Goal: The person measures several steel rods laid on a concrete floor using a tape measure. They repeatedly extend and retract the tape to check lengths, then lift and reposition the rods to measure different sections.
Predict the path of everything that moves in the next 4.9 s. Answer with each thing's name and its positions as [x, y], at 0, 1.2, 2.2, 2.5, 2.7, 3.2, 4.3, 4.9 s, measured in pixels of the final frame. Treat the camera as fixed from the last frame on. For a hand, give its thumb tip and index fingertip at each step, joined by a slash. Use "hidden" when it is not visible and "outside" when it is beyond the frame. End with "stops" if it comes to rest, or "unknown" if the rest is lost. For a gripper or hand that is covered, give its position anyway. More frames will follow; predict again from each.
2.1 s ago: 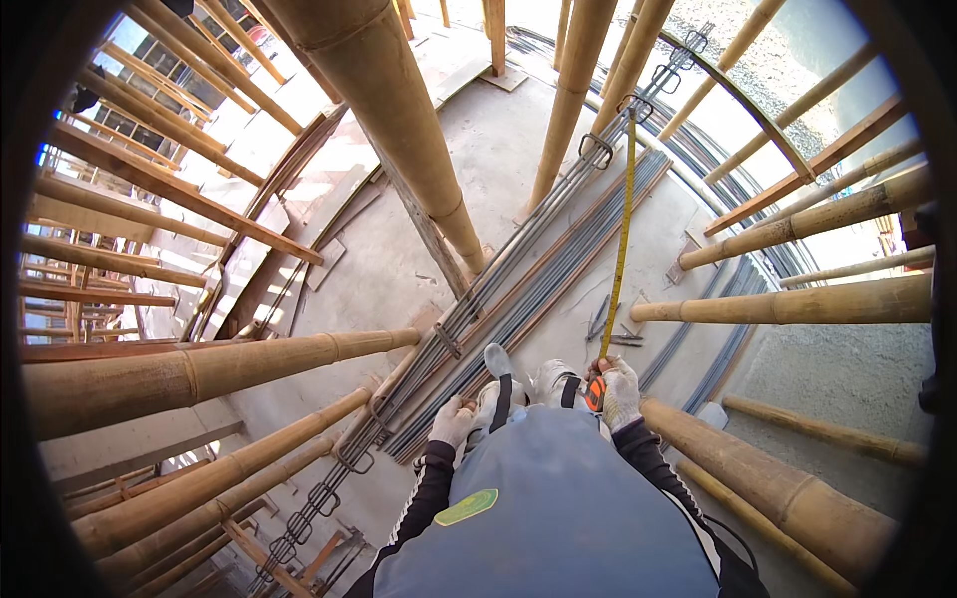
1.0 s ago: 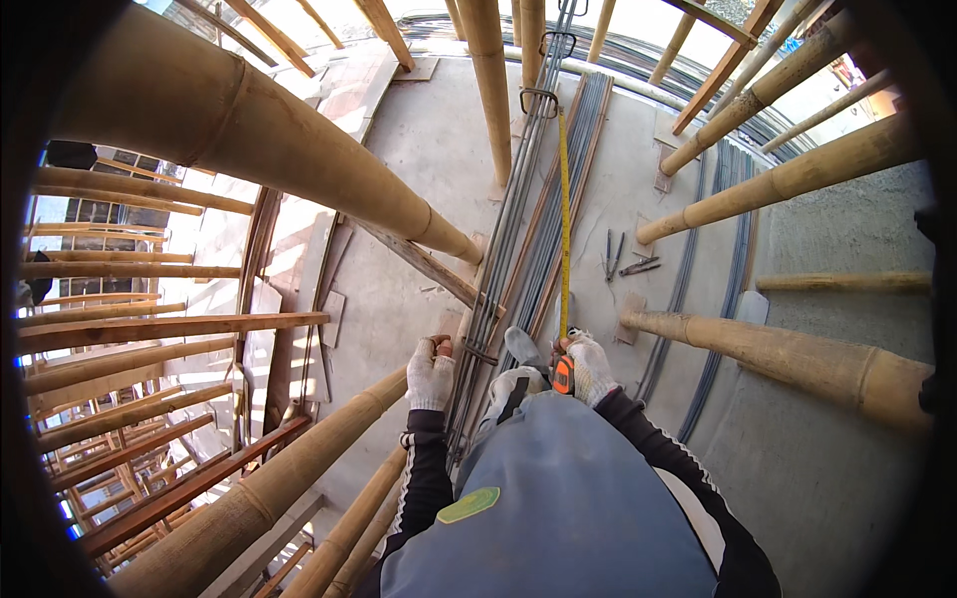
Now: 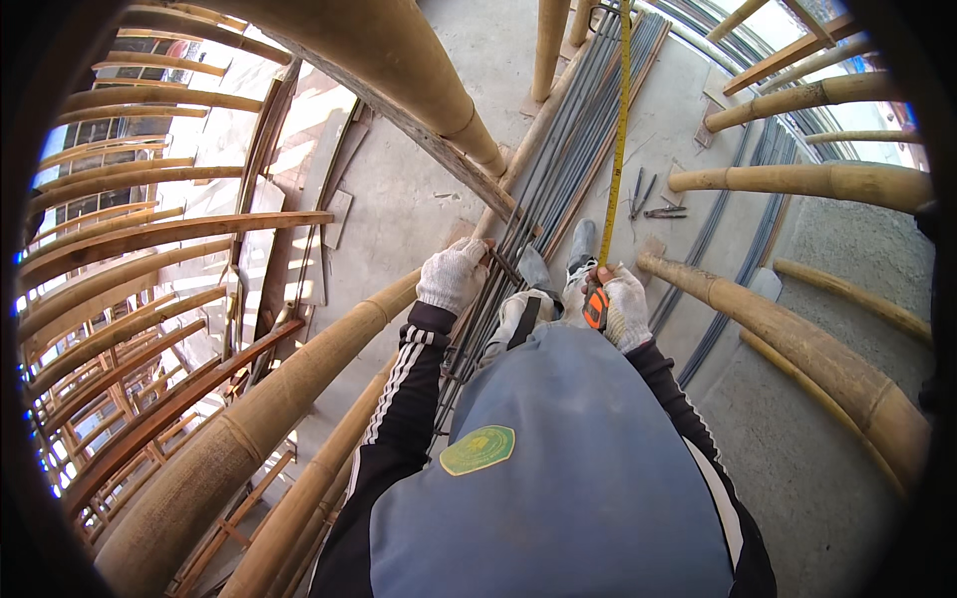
orange tape measure with yellow blade: [595, 306] [572, 282] [597, 298] [593, 297] [599, 297] [597, 298] [548, 285] [537, 275]
bent steel rebar stirrup: [525, 223] [525, 223] [522, 237] [519, 238] [522, 235] [514, 239] [501, 242] [503, 237]
bent steel rebar stirrup: [505, 266] [521, 241] [520, 241] [519, 242] [522, 241] [512, 268] [502, 250] [504, 246]
left hand: [484, 261]/[490, 246] [511, 269]/[489, 283] [488, 242]/[491, 232] [490, 242]/[492, 234] [498, 241]/[502, 231] [495, 249]/[498, 233] [502, 245]/[507, 253] [499, 234]/[502, 242]
right hand: [601, 268]/[593, 274] [577, 245]/[569, 248] [605, 263]/[595, 264] [599, 262]/[589, 265] [608, 262]/[598, 264] [602, 263]/[592, 266] [539, 261]/[527, 251] [531, 265]/[529, 258]

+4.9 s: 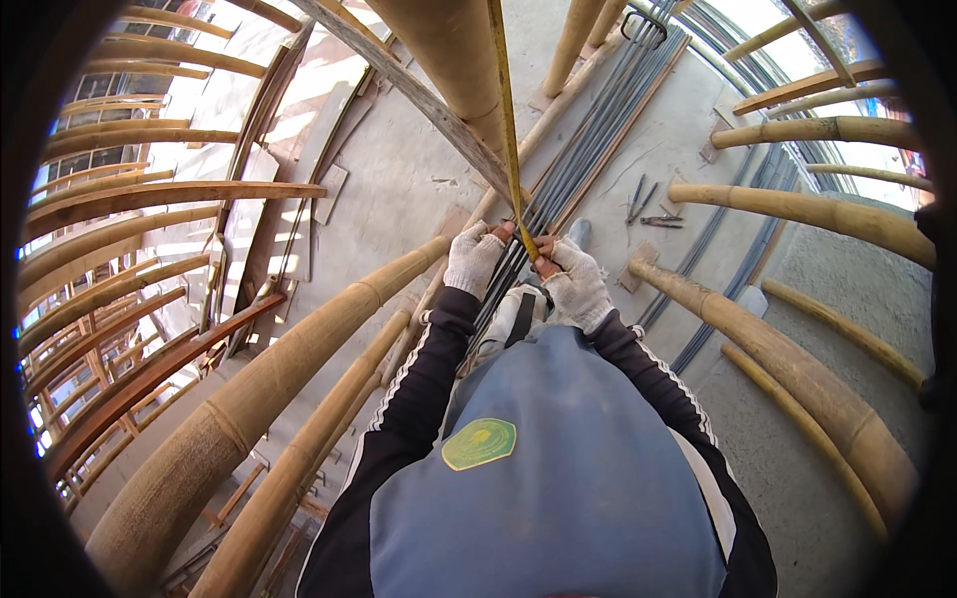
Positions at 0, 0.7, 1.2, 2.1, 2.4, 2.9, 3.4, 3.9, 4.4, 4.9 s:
orange tape measure with yellow blade: [544, 272] [552, 273] [555, 274] [553, 285] [556, 286] [561, 294] [579, 276] [600, 229] [617, 169] [611, 146]
bent steel rebar stirrup: [519, 232] [526, 225] [527, 231] [527, 231] [527, 231] [527, 231] [540, 225] [566, 176] [591, 135] [595, 125]
bent steel rebar stirrup: [513, 239] [519, 241] [509, 264] [508, 268] [508, 269] [507, 273] [508, 272] [507, 271] [499, 271] [485, 273]
left hand: [509, 226]/[509, 235] [530, 217]/[533, 227] [525, 255]/[518, 275] [523, 258]/[520, 280] [521, 259]/[520, 280] [521, 260]/[520, 279] [524, 259]/[523, 279] [519, 259]/[514, 277] [512, 258]/[509, 276] [499, 260]/[483, 265]
right hand: [539, 262]/[537, 255] [549, 258]/[547, 257] [550, 251]/[547, 251] [543, 262]/[538, 262] [546, 263]/[542, 265] [548, 275]/[543, 276] [563, 247]/[558, 249] [585, 199]/[582, 202] [603, 146]/[596, 148] [603, 140]/[594, 137]

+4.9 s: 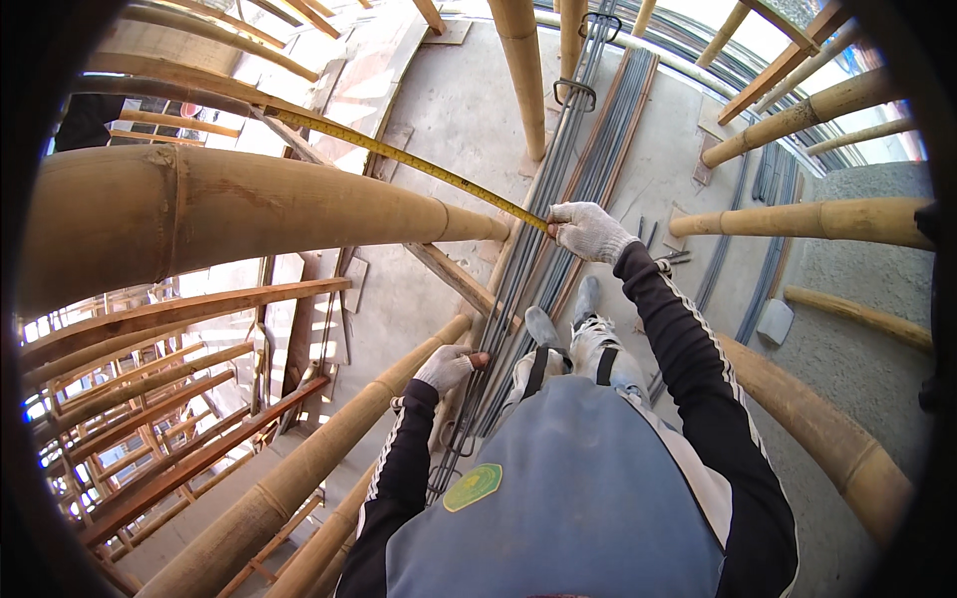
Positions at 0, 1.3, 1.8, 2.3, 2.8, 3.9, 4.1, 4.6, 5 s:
orange tape measure with yellow blade: [565, 233] [561, 385] [551, 381] [541, 379] [528, 380] [520, 379] stops
bent steel rebar stirrup: [538, 224] [542, 223] [543, 220] [554, 191] [554, 186] [547, 190] stops
bent steel rebar stirrup: [478, 366] [508, 316] stops
left hand: [485, 356]/[477, 359] [533, 212]/[527, 203] [536, 214]/[527, 203] [544, 184]/[534, 177] [542, 179]/[537, 173] [528, 181]/[535, 177] [527, 182]/[536, 177] [522, 187]/[531, 180] [522, 190]/[529, 181]
right hand: [556, 231]/[549, 227] [572, 350]/[567, 356] [559, 351]/[554, 349] [548, 349]/[544, 350] [534, 348]/[531, 349] [528, 345]/[522, 349] [527, 346]/[522, 349] unknown

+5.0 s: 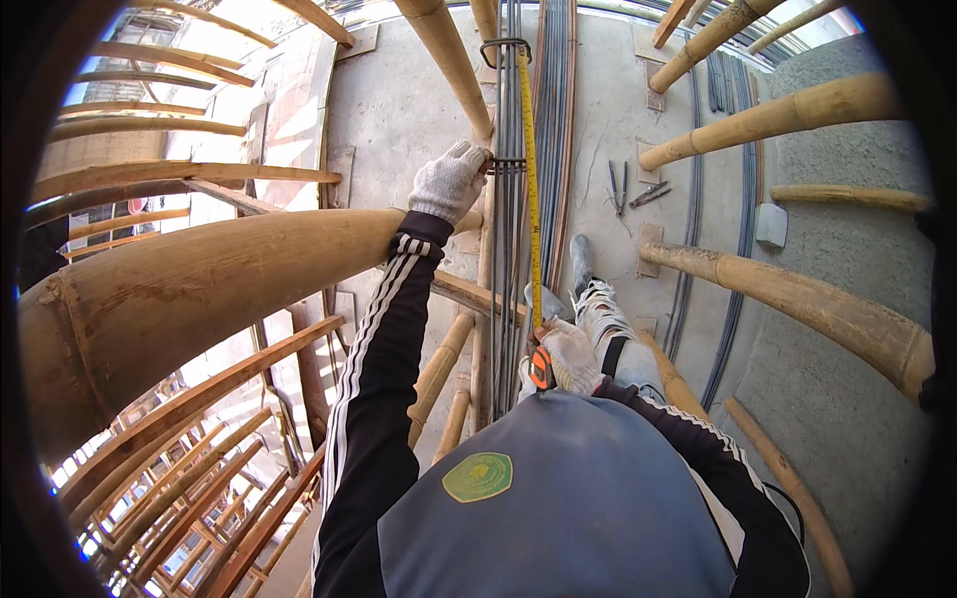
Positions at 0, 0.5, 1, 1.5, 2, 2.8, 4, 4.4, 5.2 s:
orange tape measure with yellow blade: [541, 368] [542, 368] [586, 368] [618, 368] [610, 396] [571, 435] [545, 438] [564, 447] [590, 432]
left hand: [480, 172]/[484, 160] [486, 169]/[484, 157] [473, 272]/[466, 259] [462, 377]/[458, 370] [492, 385]/[488, 377] [482, 420]/[481, 409] [480, 434]/[473, 424] [508, 468]/[483, 438] [511, 460]/[493, 428]
right hand: [537, 331]/[532, 338] [539, 331]/[533, 336] [587, 330]/[579, 337] [618, 330]/[611, 339] [605, 367]/[599, 374] [569, 411]/[566, 412] [543, 412]/[539, 412] [560, 423]/[555, 428] [593, 403]/[587, 408]

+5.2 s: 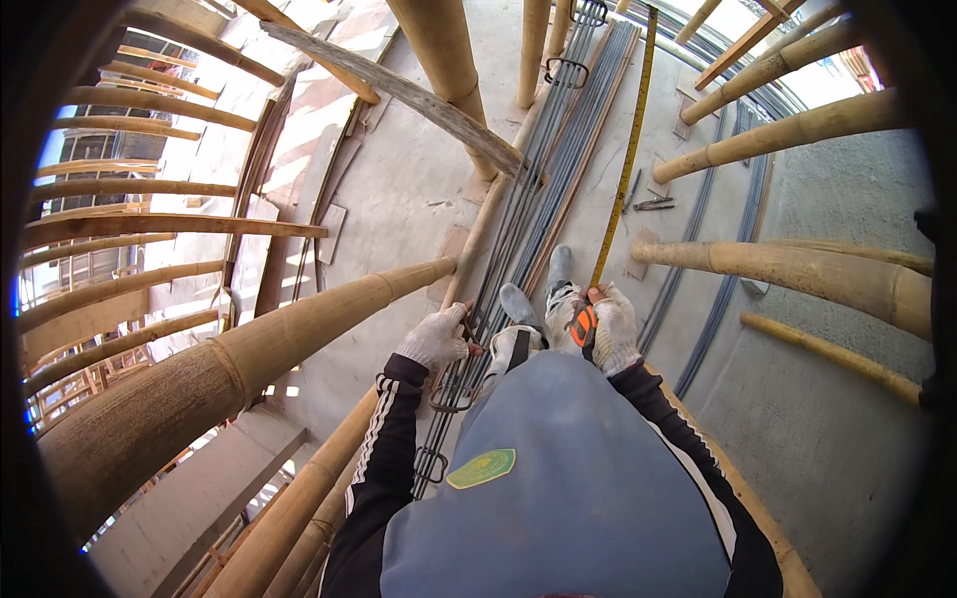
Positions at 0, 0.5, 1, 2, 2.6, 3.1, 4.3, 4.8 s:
orange tape measure with yellow blade: [582, 324] [618, 277] [629, 266] [641, 232] [638, 223] [600, 233] [618, 273] [613, 273]
bent steel rebar stirrup: [471, 329] [495, 269] [511, 227] [523, 243] [507, 223] [511, 226] [517, 208] [524, 204]
left hand: [480, 350]/[470, 310] [512, 285]/[486, 244] [530, 258]/[511, 247] [551, 258]/[542, 247] [494, 207]/[501, 220] [496, 221]/[494, 230] [523, 212]/[517, 212] [536, 212]/[518, 211]
right hand: [592, 288]/[584, 295] [625, 238]/[616, 247] [632, 227]/[624, 236] [637, 195]/[631, 203] [632, 194]/[626, 202] [592, 228]/[589, 225] [625, 240]/[616, 243] [618, 241]/[608, 245]

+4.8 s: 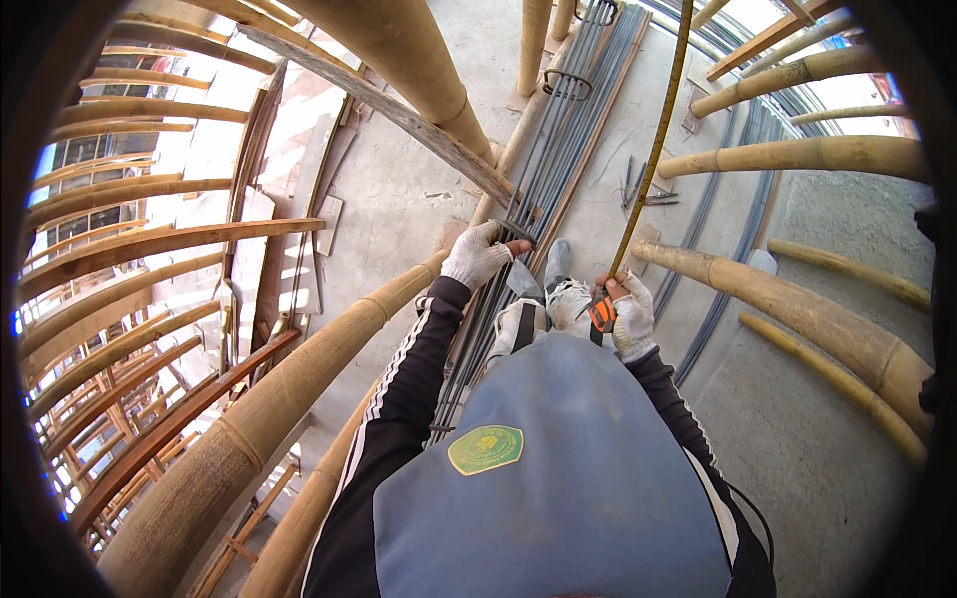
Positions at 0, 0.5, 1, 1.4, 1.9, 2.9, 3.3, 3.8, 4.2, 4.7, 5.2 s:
orange tape measure with yellow blade: [603, 312] [588, 302] [587, 314] [547, 354] [526, 362] [535, 369] [564, 261] [545, 244] [545, 250] [547, 258] [556, 250]
bent steel rebar stirrup: [516, 235] [522, 215] [520, 214] [520, 214] [520, 214] [520, 214] [520, 214] [523, 217] [521, 224] [520, 232] [520, 240]
left hand: [528, 247]/[510, 241] [523, 227]/[509, 234] [499, 227]/[498, 232] [500, 239]/[498, 240] [501, 239]/[500, 243] [503, 242]/[499, 251] [509, 254]/[508, 269] [508, 257]/[509, 272] [507, 260]/[506, 272] [506, 262]/[509, 265] [509, 263]/[507, 261]
right hand: [611, 280]/[600, 282] [596, 268]/[586, 271] [591, 277]/[582, 281] [554, 315]/[545, 321] [559, 315]/[550, 319] [540, 333]/[530, 336] [555, 244]/[553, 240] [539, 238]/[537, 228] [539, 243]/[540, 239] [541, 254]/[540, 248] [552, 250]/[548, 246]

